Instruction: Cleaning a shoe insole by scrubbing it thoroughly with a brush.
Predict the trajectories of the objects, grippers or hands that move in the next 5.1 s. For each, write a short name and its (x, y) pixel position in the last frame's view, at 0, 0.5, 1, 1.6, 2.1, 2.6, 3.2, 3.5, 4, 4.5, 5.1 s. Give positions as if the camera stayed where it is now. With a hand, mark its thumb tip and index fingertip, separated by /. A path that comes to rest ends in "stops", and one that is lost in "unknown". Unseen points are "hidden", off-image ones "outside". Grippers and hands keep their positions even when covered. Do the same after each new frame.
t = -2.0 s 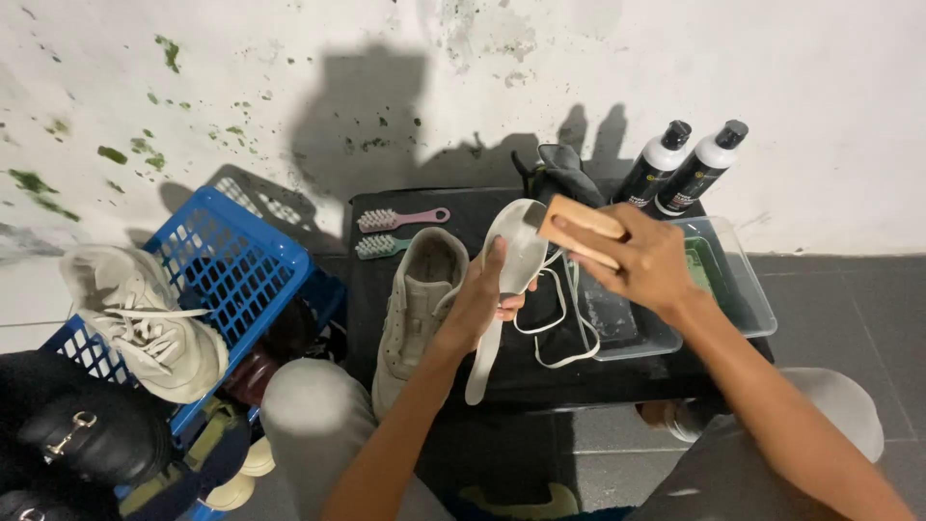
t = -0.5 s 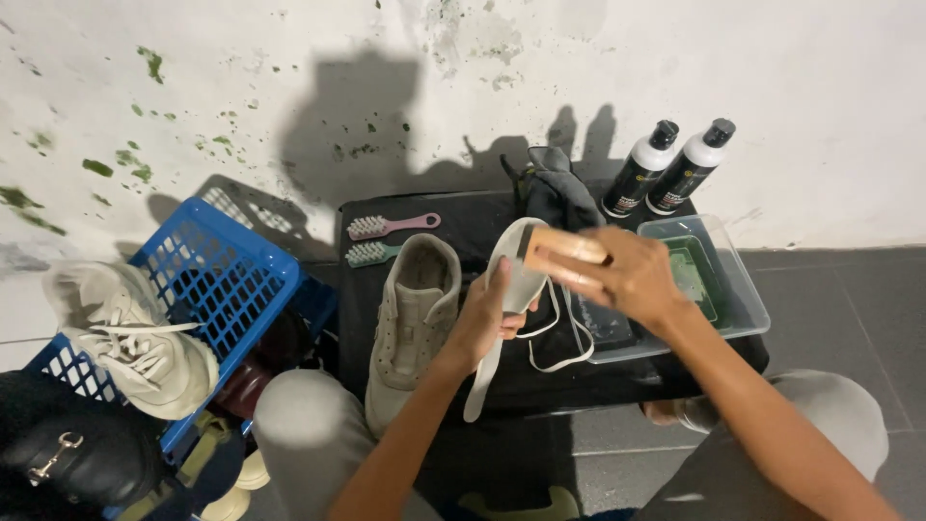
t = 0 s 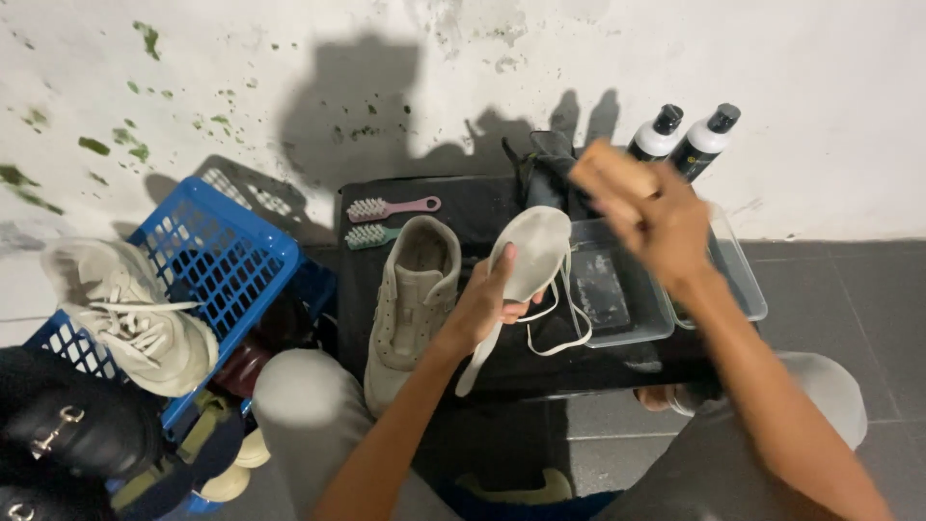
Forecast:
light grey shoe insole: (514, 287) (508, 291) (509, 316) (509, 319) (515, 325) (511, 317) (520, 305) (523, 312) stops
wooden scrubbing brush: (613, 178) (589, 234) (620, 237) (620, 221) (605, 213) (580, 228) (579, 230) (569, 223) (554, 253) (554, 257) (565, 246)
left hand: (512, 237)/(542, 275) (511, 243)/(530, 257) (518, 266)/(520, 260) (522, 268)/(528, 259) (540, 274)/(540, 264) (521, 263)/(531, 264) (498, 260)/(535, 266) (514, 263)/(539, 269) (508, 268)/(526, 261) stops
right hand: (608, 195)/(620, 163) (584, 248)/(571, 236) (616, 253)/(601, 230) (613, 239)/(598, 218) (597, 233)/(586, 215) (573, 247)/(571, 227) (573, 248)/(573, 203) (571, 236)/(558, 206) (561, 268)/(571, 256) (559, 270)/(561, 252) (565, 259)/(552, 243)

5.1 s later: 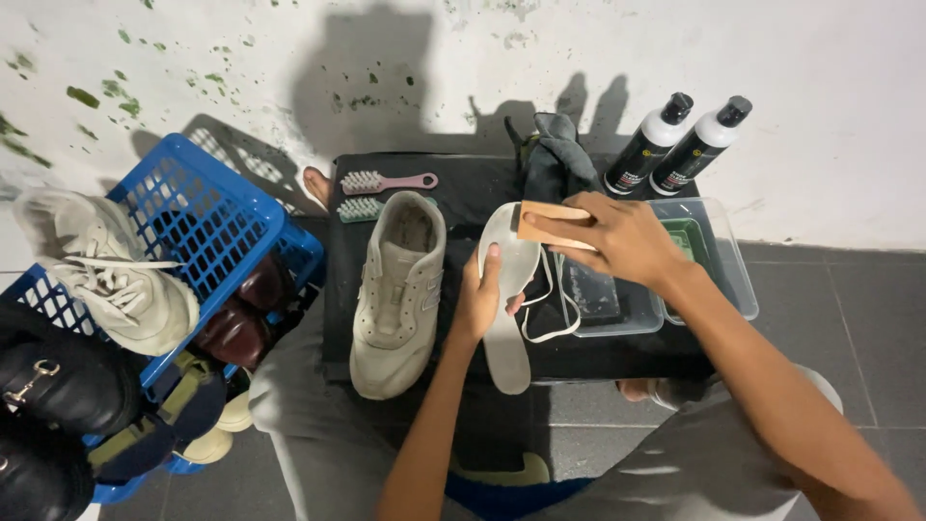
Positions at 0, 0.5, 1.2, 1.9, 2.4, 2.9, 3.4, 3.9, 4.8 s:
right hand: (555, 241)/(543, 223) (552, 240)/(553, 224) (561, 240)/(550, 220) (562, 244)/(555, 228) (554, 242)/(544, 223) (556, 245)/(553, 225) (548, 259)/(532, 240) (555, 248)/(544, 227) (539, 261)/(524, 240)

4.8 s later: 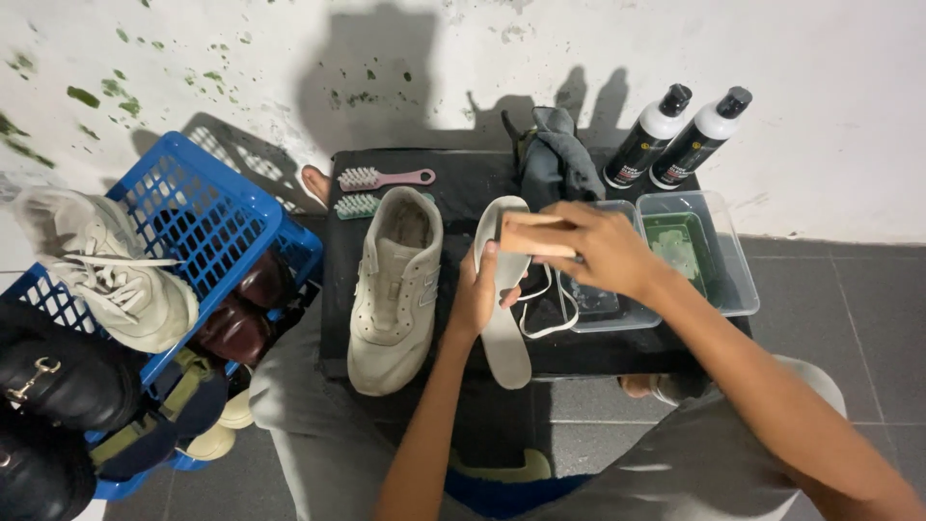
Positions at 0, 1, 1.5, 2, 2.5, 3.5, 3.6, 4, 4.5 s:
wooden scrubbing brush: (538, 234) (549, 211) (547, 227) (561, 228) (559, 220) (559, 220) (554, 220) (547, 240) (562, 207)
left hand: (488, 242)/(510, 241) (500, 248)/(518, 241) stops
right hand: (534, 256)/(519, 235) (542, 233)/(539, 212) (547, 248)/(534, 231) (563, 255)/(543, 218) (556, 239)/(554, 199) (554, 236)/(553, 198) (553, 242)/(553, 207) (548, 257)/(532, 219) (564, 225)/(559, 183)

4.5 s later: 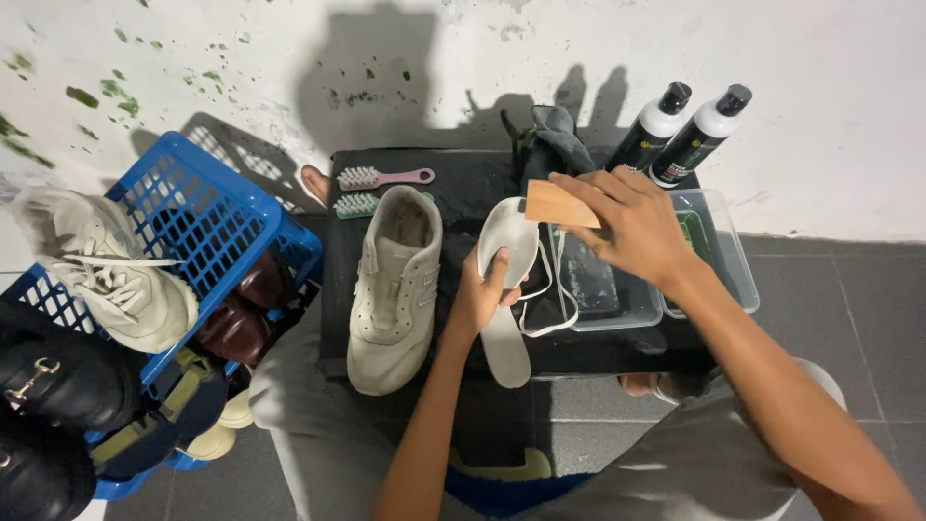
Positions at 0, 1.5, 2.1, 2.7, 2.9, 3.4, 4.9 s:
wooden scrubbing brush: (560, 205) (544, 227) (525, 239) (521, 240) (523, 233) (523, 227) (519, 238)
right hand: (562, 223)/(557, 181) (534, 251)/(546, 202) (517, 262)/(536, 211) (519, 268)/(526, 218) (525, 265)/(533, 215) (510, 251)/(528, 203) (517, 257)/(524, 220)

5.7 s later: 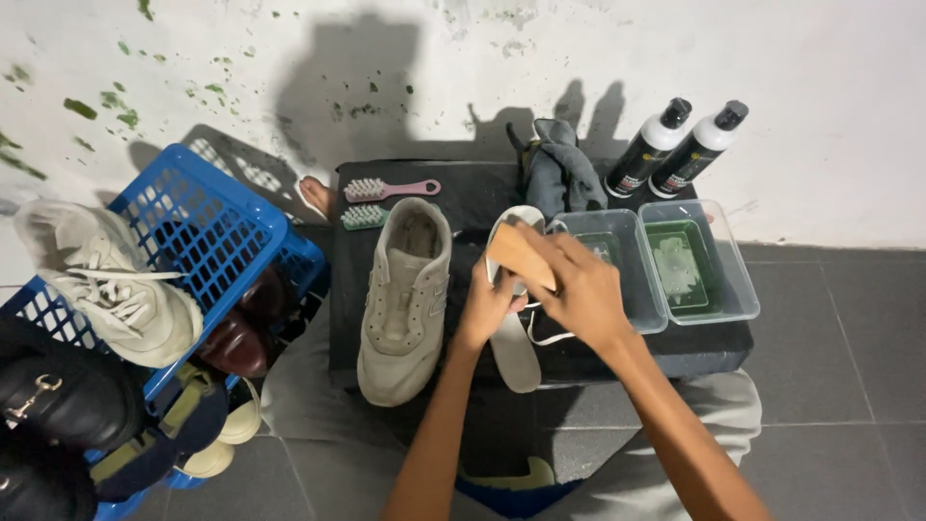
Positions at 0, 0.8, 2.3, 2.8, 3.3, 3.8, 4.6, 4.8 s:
light grey shoe insole: (511, 298) (511, 298) (516, 299) (502, 287) (510, 279) (509, 270) (495, 229) (483, 187)
wooden scrubbing brush: (521, 256) (529, 250) (573, 244) (642, 309) (693, 248) (659, 238) (527, 234) (531, 237)
left hand: (500, 260)/(511, 258) (511, 261)/(518, 261) (514, 256)/(523, 254) (470, 246)/(500, 247) (482, 242)/(500, 236) (483, 238)/(499, 231) (471, 222)/(462, 206) (480, 181)/(464, 156)
right hand: (519, 281)/(523, 233) (525, 271)/(532, 232) (561, 264)/(577, 216) (621, 321)/(667, 283) (688, 267)/(705, 238) (643, 257)/(668, 214) (525, 257)/(548, 212) (521, 254)/(553, 211)

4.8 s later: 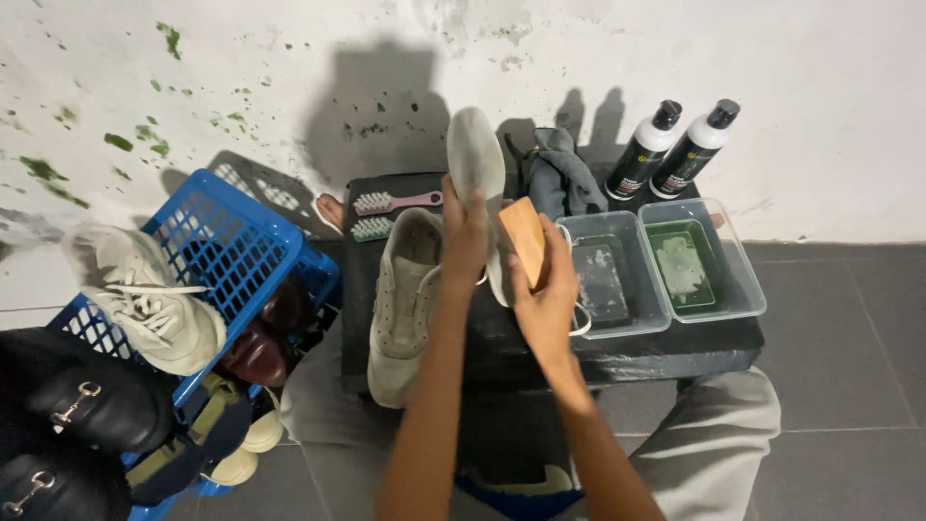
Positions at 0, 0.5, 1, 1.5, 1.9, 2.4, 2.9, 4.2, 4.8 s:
light grey shoe insole: (479, 195) (459, 181) (458, 214) (462, 226) (460, 226) (455, 235) (441, 229) (478, 153) (494, 136)
wooden scrubbing brush: (524, 240) (520, 245) (509, 247) (520, 246) (516, 247) (512, 249) (512, 241) (587, 190) (551, 202)
left hand: (475, 190)/(461, 167) (451, 185)/(441, 176) (474, 221)/(477, 211) (491, 236)/(495, 231) (481, 235)/(502, 250) (479, 246)/(492, 243) (470, 234)/(501, 247) (506, 179)/(539, 184) (498, 165)/(486, 120)
right hand: (515, 257)/(543, 215) (511, 256)/(540, 226) (496, 258)/(530, 224) (503, 258)/(543, 228) (502, 259)/(538, 227) (501, 264)/(537, 229) (504, 262)/(539, 215) (568, 208)/(621, 156) (552, 222)/(548, 171)

